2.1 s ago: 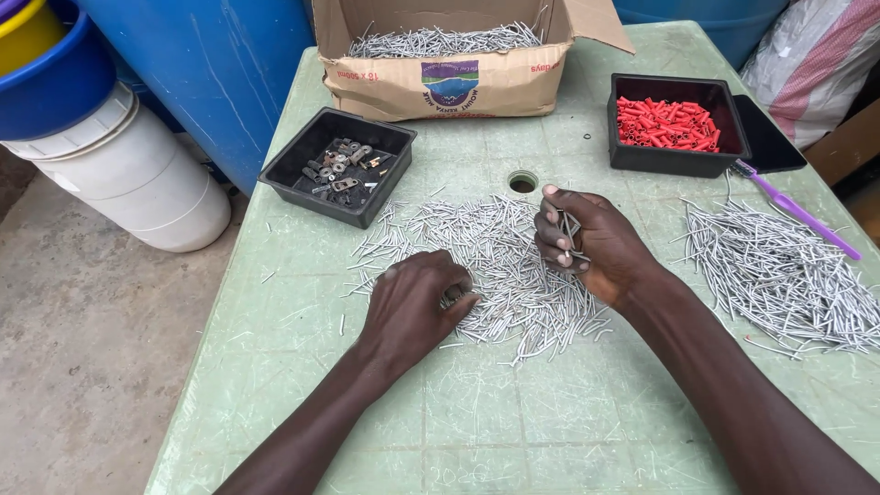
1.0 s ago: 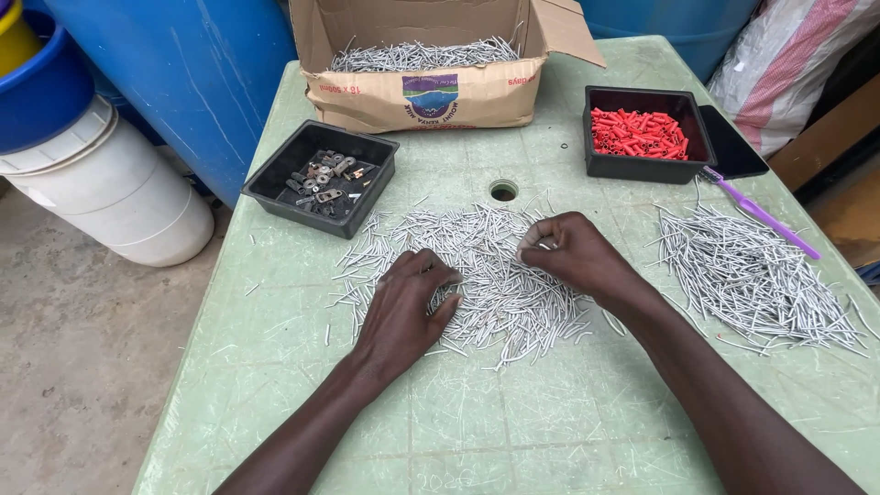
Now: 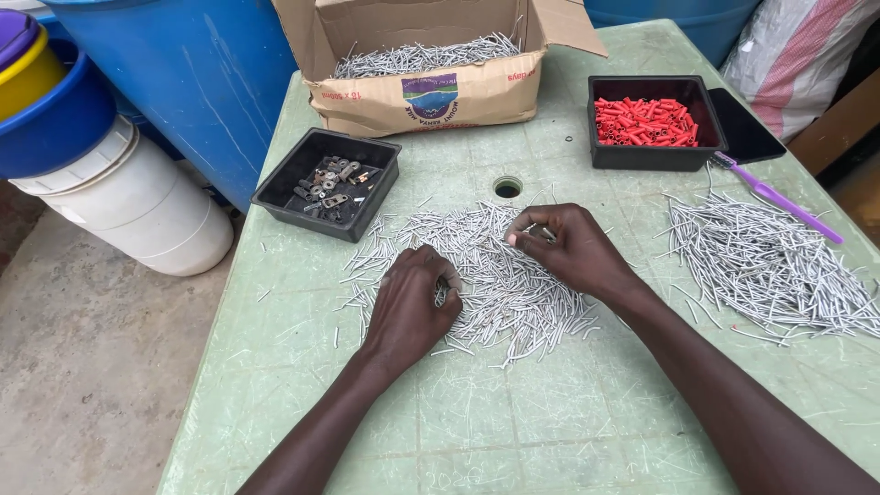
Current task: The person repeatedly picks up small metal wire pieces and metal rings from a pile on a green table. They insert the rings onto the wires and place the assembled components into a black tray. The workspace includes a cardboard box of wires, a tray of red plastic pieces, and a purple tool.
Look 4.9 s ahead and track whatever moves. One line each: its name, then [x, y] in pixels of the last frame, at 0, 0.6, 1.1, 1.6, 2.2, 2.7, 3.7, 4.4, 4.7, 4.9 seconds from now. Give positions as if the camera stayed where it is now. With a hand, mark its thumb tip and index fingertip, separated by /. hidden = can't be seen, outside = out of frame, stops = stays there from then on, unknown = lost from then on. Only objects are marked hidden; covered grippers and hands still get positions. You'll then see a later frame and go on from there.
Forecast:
bunch of grey wire pieces: [540, 234] [550, 249] [562, 257] [556, 259] [548, 257] [520, 245] [513, 264] hidden hidden hidden
bent grey wire piece: hidden [499, 227] [521, 232] [508, 230] [482, 234] [479, 245] [473, 253] [462, 246] [466, 245] [469, 247]
left hand: [451, 297]/[455, 295] [452, 290]/[459, 293] [468, 271]/[482, 246] [472, 226]/[470, 226] [452, 240]/[470, 234] [466, 253]/[470, 259] [466, 248]/[477, 263] [445, 229]/[461, 266] [447, 235]/[463, 267] [463, 243]/[475, 261]
right hand: [509, 243]/[501, 243] [500, 231]/[494, 231] [520, 223]/[503, 225] [510, 228]/[494, 226] [500, 232]/[490, 231] [485, 257]/[476, 251] [484, 256]/[482, 271] [478, 249]/[473, 288] [485, 248]/[476, 283] [480, 251]/[485, 288]

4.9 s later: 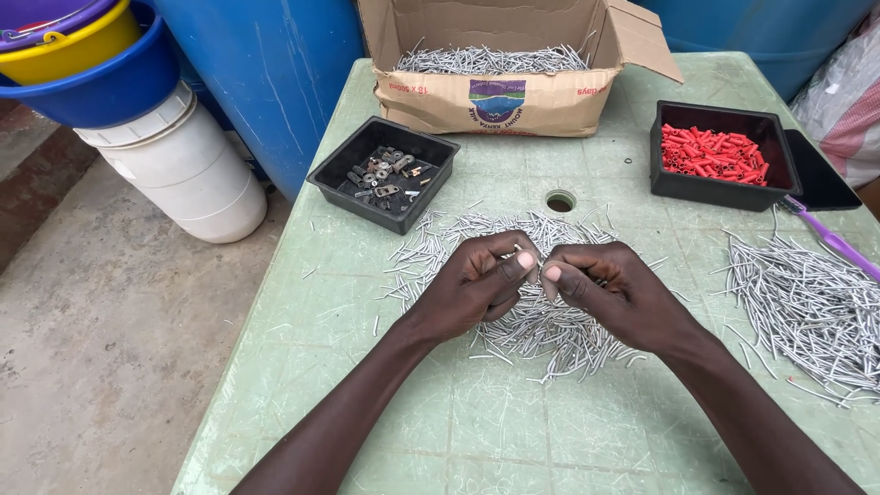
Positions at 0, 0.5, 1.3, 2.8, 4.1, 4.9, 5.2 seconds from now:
bent grey wire piece: [536, 261] [536, 260] [554, 273] hidden hidden hidden hidden
left hand: [531, 257]/[540, 277] [528, 252]/[529, 282] [540, 266]/[555, 302] [534, 257]/[545, 246] [494, 243]/[493, 201] [537, 255]/[553, 226] [554, 252]/[565, 230]
right hand: [548, 267]/[547, 305] [553, 257]/[549, 292] [575, 248]/[562, 284] [538, 243]/[520, 267] [549, 99]/[545, 84] [564, 249]/[553, 233] [571, 250]/[561, 233]

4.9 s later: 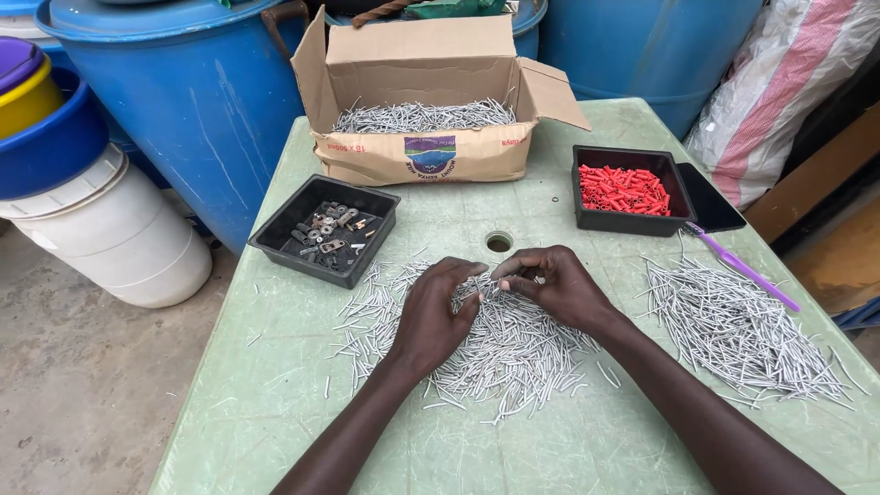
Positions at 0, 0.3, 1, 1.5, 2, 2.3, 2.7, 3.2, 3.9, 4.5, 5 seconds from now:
bunch of grey wire pieces: [500, 285] [501, 284] [540, 281] [540, 266] [518, 274] [536, 273] [550, 274] [532, 298] [515, 302] [601, 301] [571, 308]
left hand: [475, 295]/[487, 267] [491, 291]/[498, 270] [463, 297]/[476, 282] [469, 286]/[474, 284] [451, 267]/[463, 259] [466, 274]/[475, 262] [476, 280]/[482, 268] [478, 273]/[479, 267] [515, 293]/[513, 275] [509, 354]/[516, 330] [502, 330]/[504, 317]
right hand: [500, 287]/[489, 273] [506, 288]/[496, 272] [521, 269]/[511, 269] [517, 275]/[506, 268] [512, 283]/[503, 285] [507, 282]/[500, 283] [518, 281]/[525, 291] [498, 277]/[493, 279] [509, 264]/[499, 279] [565, 284]/[570, 294] [556, 324]/[539, 312]

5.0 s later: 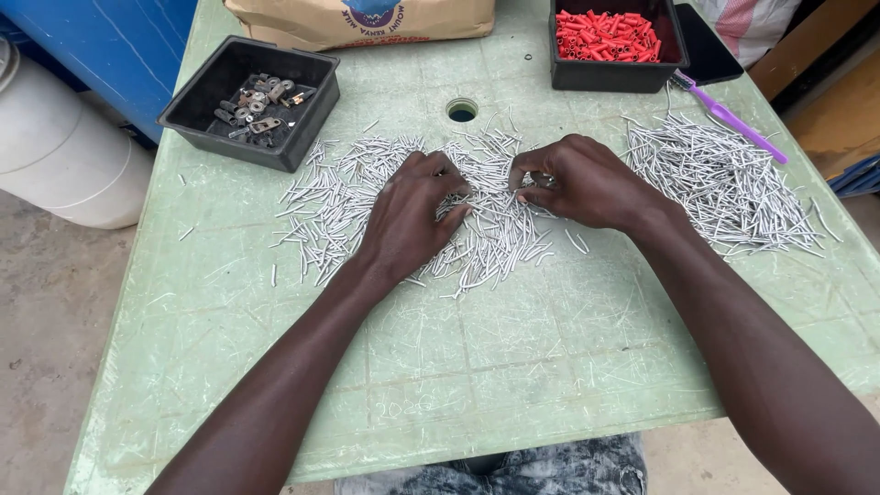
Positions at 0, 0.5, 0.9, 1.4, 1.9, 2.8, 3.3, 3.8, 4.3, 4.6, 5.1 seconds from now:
bunch of grey wire pieces: [540, 180] [559, 170] [575, 162] [601, 147] [586, 136] [558, 158] [584, 146] [564, 156] [588, 130] [584, 136] [593, 138]
left hand: [464, 210]/[466, 196] [484, 210]/[491, 190] [499, 188]/[500, 187] [516, 168]/[528, 159] [511, 179]/[513, 178] [525, 120]/[530, 119] [526, 194]/[520, 196] [519, 127]/[524, 131] [514, 189]/[511, 186] [516, 185]/[518, 184] [509, 174]/[516, 180]
right hand: [523, 200]/[505, 188] [521, 196]/[506, 197] [537, 140]/[540, 160] [559, 108]/[561, 130] [562, 118]/[574, 120] [526, 130]/[525, 137] [571, 94]/[558, 128] [535, 125]/[528, 139] [574, 86]/[573, 117] [562, 97]/[564, 123] [562, 100]/[562, 132]

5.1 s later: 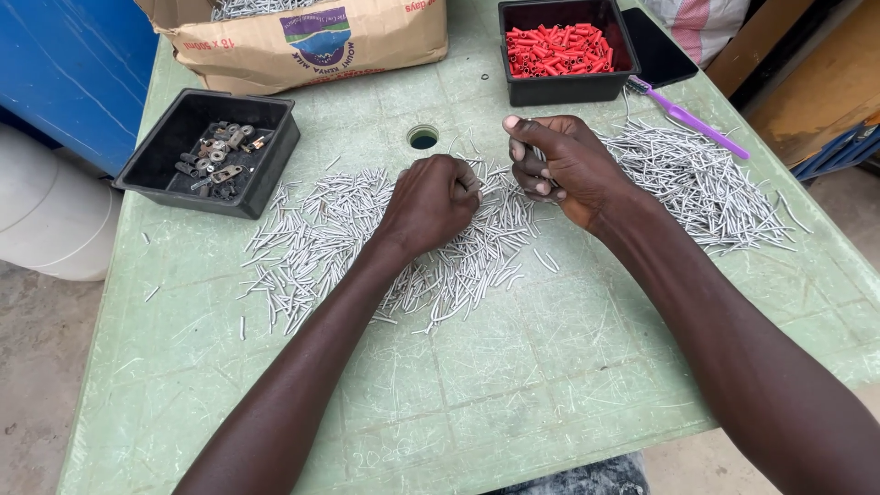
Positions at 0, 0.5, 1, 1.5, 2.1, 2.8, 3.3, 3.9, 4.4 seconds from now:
bunch of grey wire pieces: [540, 159] [526, 149] [512, 166] [543, 143] [543, 144] [534, 155] [532, 145] [495, 185] [495, 185]
left hand: [468, 200]/[475, 205] [484, 154]/[491, 154] [489, 146]/[478, 118] [467, 200]/[469, 201] [466, 196]/[462, 188] [462, 158]/[466, 161] [474, 148]/[480, 152] [473, 150]/[481, 149] [473, 155]/[475, 160]
right hand: [506, 125]/[509, 156] [479, 138]/[474, 146] [502, 123]/[484, 152] [536, 98]/[522, 123] [530, 100]/[518, 125] [510, 122]/[502, 147] [485, 134]/[477, 144] [487, 138]/[474, 164] [502, 116]/[477, 162]

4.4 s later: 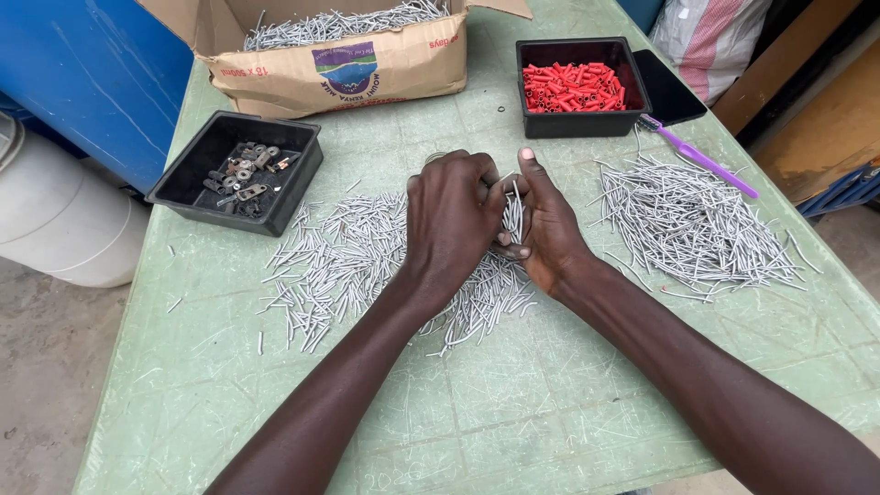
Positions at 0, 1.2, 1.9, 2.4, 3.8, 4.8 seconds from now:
pile of grey wire pieces: [406, 264] [406, 264] [395, 265] [379, 272] [398, 267] [398, 267]
short grey wire piece: hidden hidden hidden hidden [493, 240] [456, 231]
left hand: [493, 186]/[495, 191] [405, 248]/[399, 218] [462, 325]/[461, 250] [450, 295]/[436, 234] [420, 266]/[432, 247] [445, 229]/[459, 226]
right hand: [522, 151]/[496, 192] [340, 1]/outside [542, 272]/[558, 226] [435, 271]/[443, 224] [495, 253]/[484, 248] [466, 237]/[453, 235]

